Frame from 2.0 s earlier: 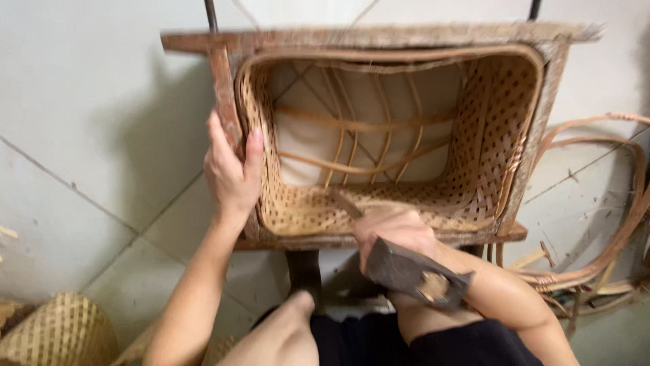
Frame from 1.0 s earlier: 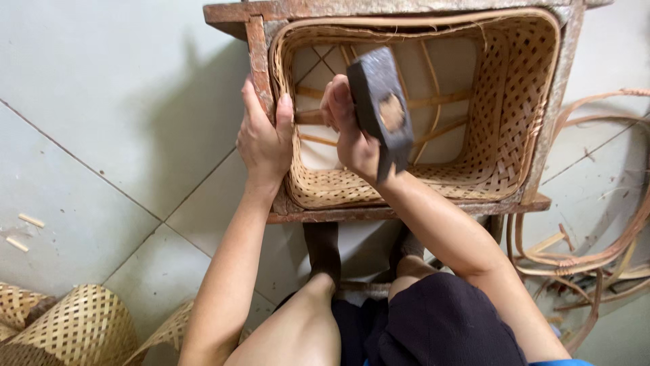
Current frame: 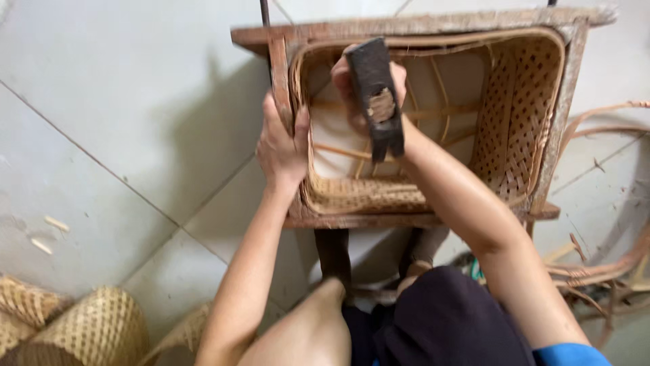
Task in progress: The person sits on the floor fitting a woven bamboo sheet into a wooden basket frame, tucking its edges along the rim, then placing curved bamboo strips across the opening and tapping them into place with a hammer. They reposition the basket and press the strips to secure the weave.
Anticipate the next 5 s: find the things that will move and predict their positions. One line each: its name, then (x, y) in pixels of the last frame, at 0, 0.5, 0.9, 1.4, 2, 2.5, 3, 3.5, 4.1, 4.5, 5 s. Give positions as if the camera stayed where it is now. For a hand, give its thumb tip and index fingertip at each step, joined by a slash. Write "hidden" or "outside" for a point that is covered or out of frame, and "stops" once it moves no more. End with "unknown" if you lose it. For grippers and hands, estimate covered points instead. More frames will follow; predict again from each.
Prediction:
claw hammer with wooden handle: (374, 98) outside (611, 144) (601, 135) stops
reddish wooden frame holding a woven basket: (422, 120) (410, 122) (376, 131) (380, 132) (368, 124) (372, 118) (375, 123) (376, 116) (373, 116) (372, 115) (83, 120)
left hand: (303, 107)/(268, 85) (290, 107)/(269, 87) (270, 147)/(262, 124) (274, 149)/(266, 112) (200, 153)/(190, 143) (244, 135)/(237, 125) (321, 73)/(322, 30) (252, 107)/(218, 69) (418, 134)/(419, 84) (520, 146)/(489, 126) (258, 110)/(234, 114)
right hand: (331, 61)/(334, 66) outside (579, 92)/(604, 81) (503, 134)/(505, 123) (553, 111)/(574, 84) (495, 120)/(502, 96) (506, 107)/(507, 86) (502, 146)/(509, 132) (495, 145)/(486, 138) (495, 135)/(490, 125) (552, 165)/(571, 154)

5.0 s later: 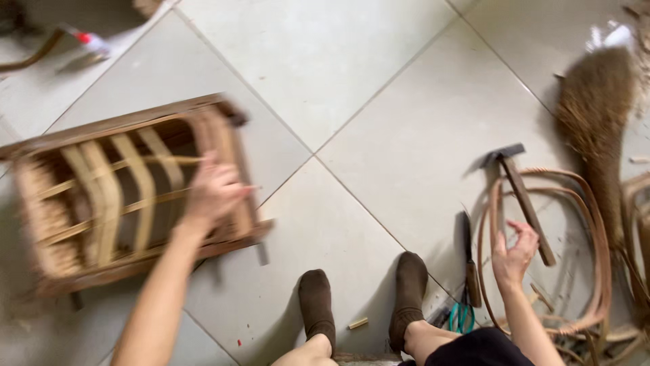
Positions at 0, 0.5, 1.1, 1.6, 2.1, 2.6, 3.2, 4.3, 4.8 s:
claw hammer with wooden handle: (523, 199) (513, 209) outside outside outside (453, 181) (567, 57) (520, 254) (519, 262)
reddish wooden frame holding a woven basket: (127, 198) (66, 213) (68, 185) stops
pale brown wooden frame holding a woven basket: hidden hidden hidden hidden outside (427, 30) (418, 50) (372, 120) (366, 154)
left hand: (258, 190)/(238, 194) (168, 185)/(159, 186) (323, 185)/(309, 124) (324, 191)/(311, 133) (326, 179)/(312, 119) (421, 191)/(400, 125) (405, 173)/(413, 116) (401, 208)/(388, 190) (371, 237)/(372, 208)
right hand: (497, 226)/(508, 216) (509, 249)/(509, 250) outside outside outside/(461, 3) (439, 237)/(443, 242) (546, 105)/(552, 111) (464, 331)/(458, 326) (473, 336)/(466, 331)

